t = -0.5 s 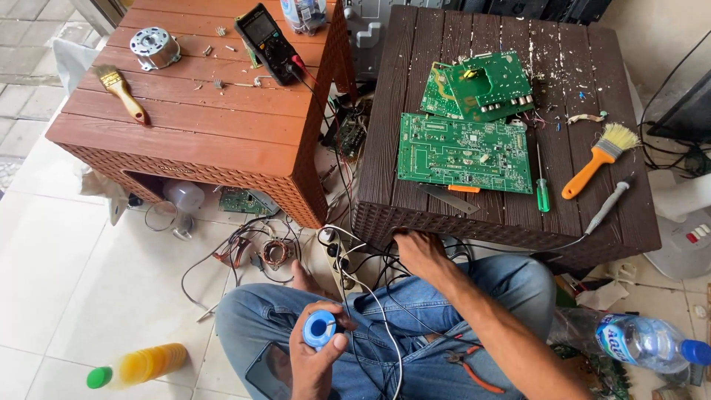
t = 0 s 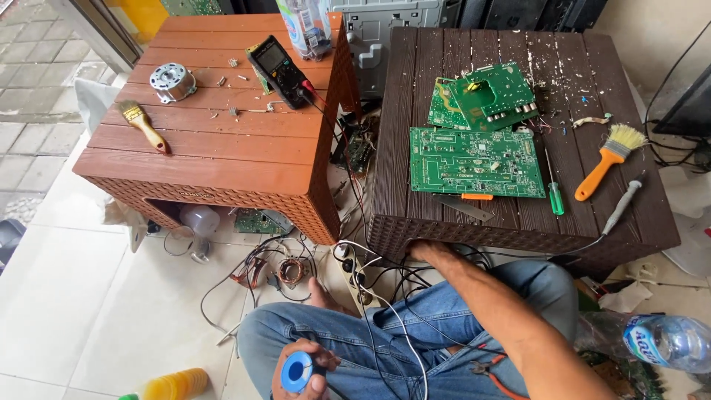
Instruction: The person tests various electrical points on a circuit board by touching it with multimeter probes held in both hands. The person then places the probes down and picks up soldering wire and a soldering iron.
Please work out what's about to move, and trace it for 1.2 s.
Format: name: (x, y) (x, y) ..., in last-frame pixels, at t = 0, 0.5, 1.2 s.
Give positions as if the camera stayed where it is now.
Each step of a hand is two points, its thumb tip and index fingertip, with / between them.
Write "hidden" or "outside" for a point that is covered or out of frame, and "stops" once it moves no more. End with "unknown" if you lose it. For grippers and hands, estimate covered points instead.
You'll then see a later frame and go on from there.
left hand: (324, 372)/(316, 347) (336, 354)/(319, 343) (332, 362)/(319, 350)

